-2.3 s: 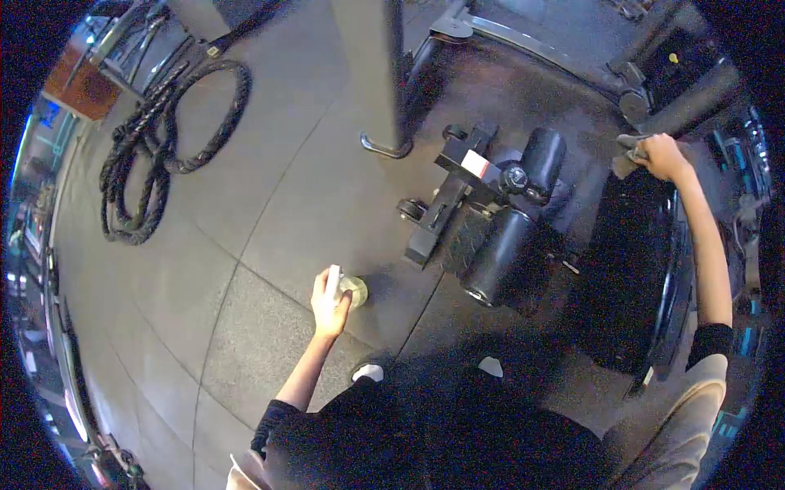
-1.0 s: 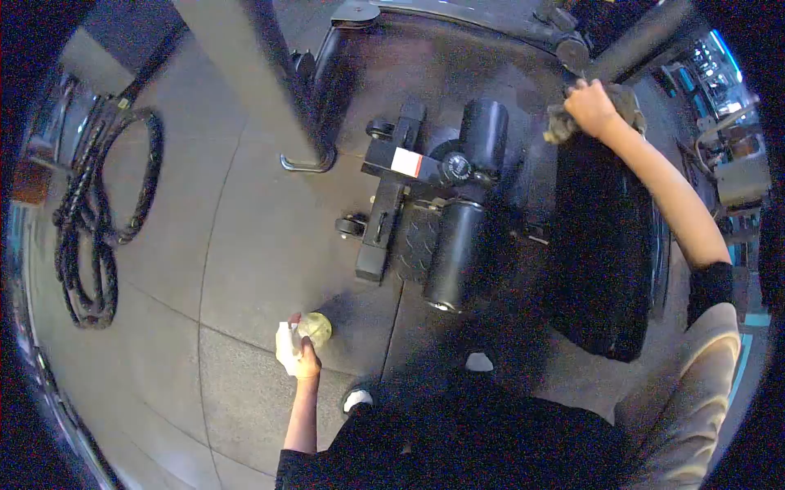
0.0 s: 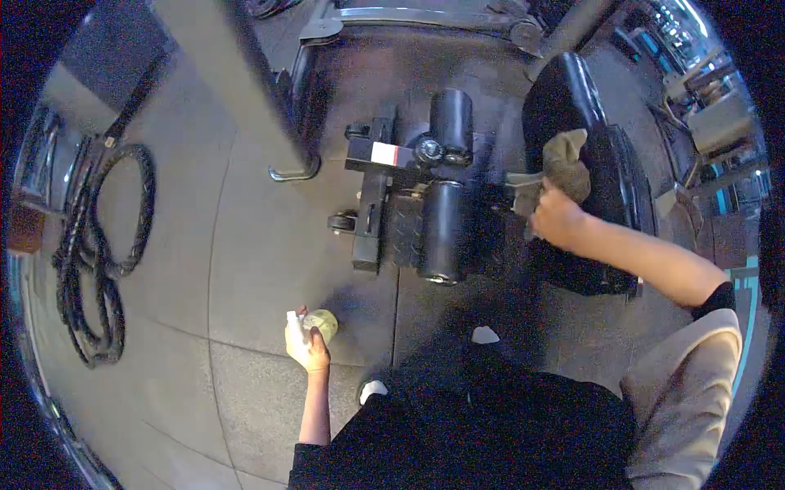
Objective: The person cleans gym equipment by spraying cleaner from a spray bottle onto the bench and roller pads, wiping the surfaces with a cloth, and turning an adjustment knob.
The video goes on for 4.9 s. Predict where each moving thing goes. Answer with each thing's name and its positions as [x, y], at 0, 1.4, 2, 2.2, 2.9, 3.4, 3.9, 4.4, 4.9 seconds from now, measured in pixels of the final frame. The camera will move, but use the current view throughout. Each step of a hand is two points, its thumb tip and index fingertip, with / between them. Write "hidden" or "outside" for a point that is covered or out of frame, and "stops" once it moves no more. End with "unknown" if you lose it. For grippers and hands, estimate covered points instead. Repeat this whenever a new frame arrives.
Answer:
spray bottle with yellow liquid: [314, 327] [315, 325] [316, 325] [316, 326] [318, 325] [317, 326] [317, 325] [333, 322] [431, 294]
gray-green cloth: [554, 175] [577, 112] [587, 58] [613, 129] hidden hidden [510, 238] [524, 315] [534, 326]
left hand: [311, 330]/[298, 309] [308, 334]/[293, 314] [309, 332]/[292, 311] [309, 332]/[287, 310] [309, 332]/[289, 310] [307, 331]/[287, 310] [308, 332]/[287, 309] [330, 322]/[319, 299] [456, 303]/[458, 287]
right hand: [544, 229]/[548, 225] [605, 134]/[592, 108] [593, 73]/[596, 71] [598, 129]/[598, 132] [595, 236]/[595, 228] [577, 292]/[573, 287] [536, 258]/[521, 244] [557, 313]/[543, 303] [552, 330]/[538, 320]

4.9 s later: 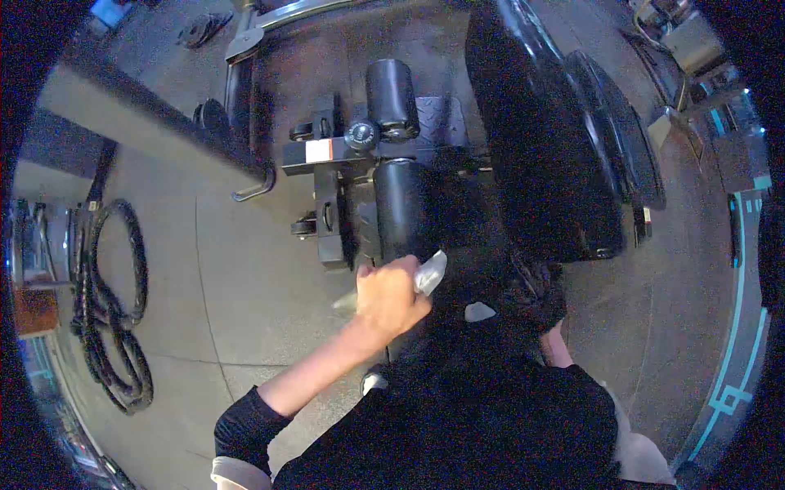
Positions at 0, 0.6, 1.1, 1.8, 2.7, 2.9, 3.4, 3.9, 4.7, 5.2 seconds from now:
spray bottle with yellow liquid: [386, 289] [382, 276] [381, 299] [337, 311] [342, 293] [337, 293] [337, 308] [307, 260] [352, 309] [351, 340]
gray-green cloth: [532, 292] [529, 295] [525, 300] [516, 300] [508, 304] [505, 301] [513, 296] [503, 299] [507, 275] [453, 213]
left hand: [415, 293]/[415, 275] [430, 264]/[421, 254] [419, 301]/[412, 287] [349, 280]/[349, 268] [343, 256]/[347, 264] [338, 261]/[342, 260] [340, 282]/[335, 287] [302, 229]/[302, 235] [363, 307]/[361, 292] [361, 349]/[355, 328]
right hand: [552, 293]/[537, 283] [547, 289]/[532, 279] [540, 292]/[524, 282] [538, 292]/[525, 285] [534, 297]/[526, 289] [530, 292]/[521, 288] [540, 289]/[529, 282] [528, 292]/[519, 284] [507, 266]/[514, 256] [428, 217]/[429, 200]

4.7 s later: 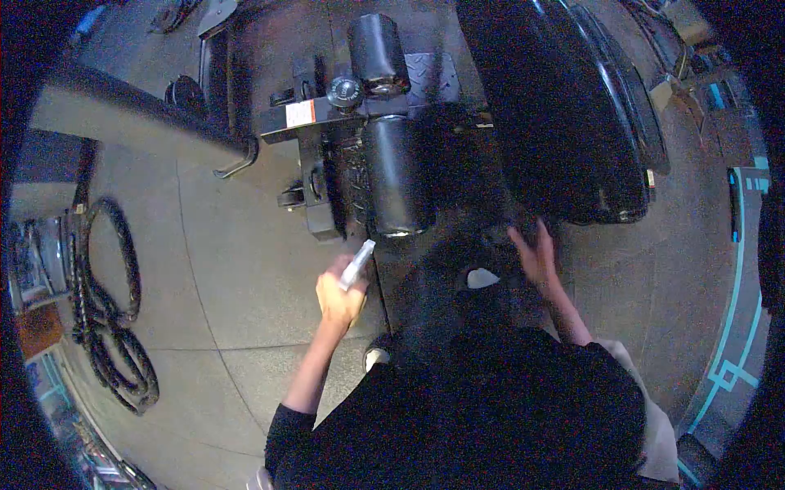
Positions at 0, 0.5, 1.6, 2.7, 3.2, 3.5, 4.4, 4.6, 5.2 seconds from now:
spray bottle with yellow liquid: [347, 282] [348, 317] [347, 311] [346, 309] [339, 312] [344, 316] [340, 311] stops
gray-green cloth: [513, 239] [450, 173] [466, 153] [461, 153] [468, 159] [465, 171] [437, 118] [479, 141] [487, 160]
left hand: [359, 279]/[355, 264] [359, 325]/[352, 304] [348, 323]/[344, 300] [343, 320]/[340, 296] [335, 326]/[327, 303] stops
right hand: [513, 229]/[519, 217] [424, 179]/[424, 160] [466, 171]/[458, 147] [440, 164]/[435, 152] [459, 156]/[455, 133] [454, 201]/[452, 183] [433, 139]/[426, 118] [457, 140]/[454, 119] [463, 152]/[462, 129]

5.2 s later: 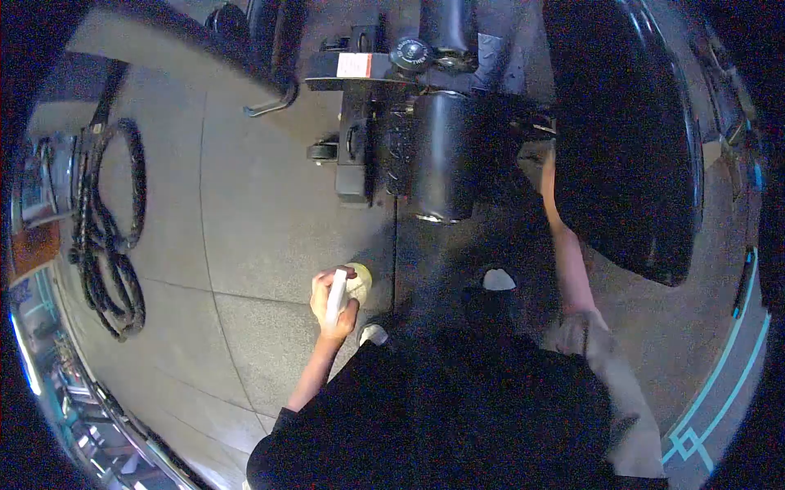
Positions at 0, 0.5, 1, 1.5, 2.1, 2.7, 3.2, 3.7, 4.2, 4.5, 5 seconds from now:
spray bottle with yellow liquid: [350, 284] [350, 283] [350, 283] [348, 284] [349, 285] [350, 287] [349, 287] [352, 287] [351, 282] [347, 250] [344, 209]
gray-green cloth: [537, 164] [531, 139] [510, 120] [522, 146] [513, 114] [497, 122] [517, 142] [519, 129] [514, 136] [510, 170] [496, 241]
left hand: [348, 299]/[344, 277] [347, 298]/[344, 275] [345, 297]/[342, 273] [344, 299]/[341, 277] [345, 300]/[342, 278] [348, 309]/[342, 288] [345, 304]/[340, 281] [346, 304]/[343, 281] [350, 293]/[346, 266] [366, 265]/[374, 230] [386, 213]/[383, 189]
right hand: [515, 149]/[519, 125] [526, 146]/[538, 118] [508, 132]/[507, 109] [530, 135]/[537, 120] [516, 99]/[537, 82] [489, 116]/[484, 78] [530, 131]/[536, 101] [500, 134]/[501, 97] [480, 135]/[486, 89] [486, 187]/[485, 166] [533, 260]/[532, 229]

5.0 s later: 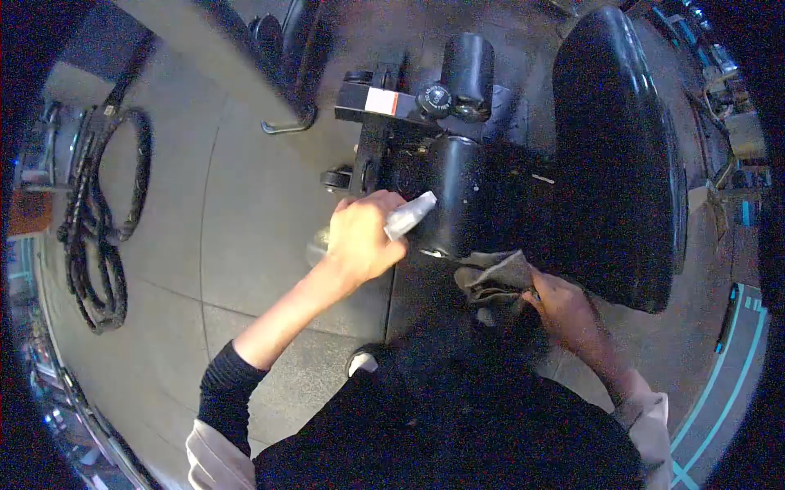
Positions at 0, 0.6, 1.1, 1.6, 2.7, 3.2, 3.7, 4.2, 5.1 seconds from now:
spray bottle with yellow liquid: [358, 235] [351, 272] [359, 275] [347, 244] [345, 275] [333, 267] stops
gray-green cloth: [495, 277] [506, 275] [527, 242] [536, 227] [550, 232] [519, 265] [484, 339] [454, 306] [460, 330]
left hand: [400, 242]/[399, 220] [378, 268]/[383, 255] [390, 272]/[393, 252] [377, 240]/[382, 224] [349, 283]/[347, 253] [349, 287]/[310, 249] [433, 309]/[426, 298] [437, 331]/[431, 323] [423, 357]/[435, 335]
right hand: [529, 295]/[529, 267] [572, 277]/[564, 273] [668, 271]/[644, 200] [665, 270]/[644, 197] [679, 263]/[673, 194] [633, 258]/[627, 219] [606, 427]/[577, 410] [501, 338]/[497, 318] [491, 332]/[487, 315]

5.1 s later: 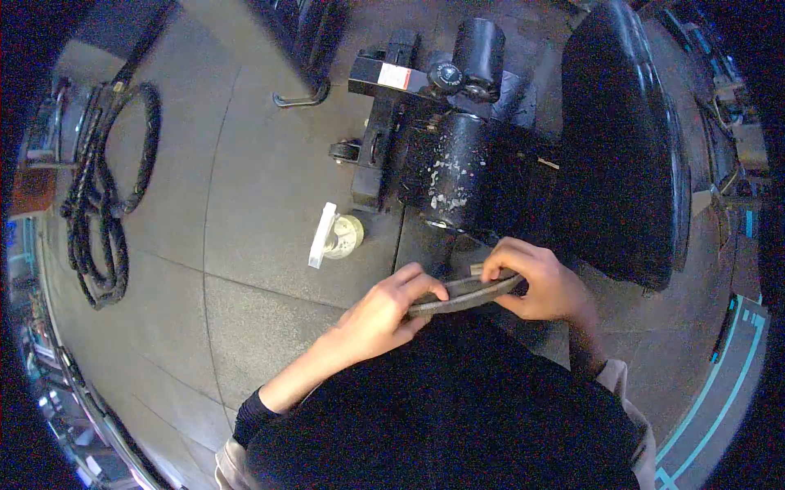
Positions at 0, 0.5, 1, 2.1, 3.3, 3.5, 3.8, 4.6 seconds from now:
gray-green cloth: [464, 294] [479, 294] [494, 297] [455, 157] [439, 172] [443, 205] [443, 180] [460, 173]
left hand: [425, 321]/[439, 298] [417, 354]/[433, 319] [410, 351]/[384, 331] [392, 107]/[403, 83] [474, 162]/[432, 137] [462, 218]/[423, 187] [467, 162]/[428, 145] [486, 151]/[436, 137]
right hand: [495, 298]/[491, 280] [540, 330]/[522, 317] [591, 264]/[591, 265] [542, 121]/[537, 113] [476, 170]/[492, 160] [466, 219]/[479, 206] [472, 169]/[488, 164] [500, 134]/[473, 138]

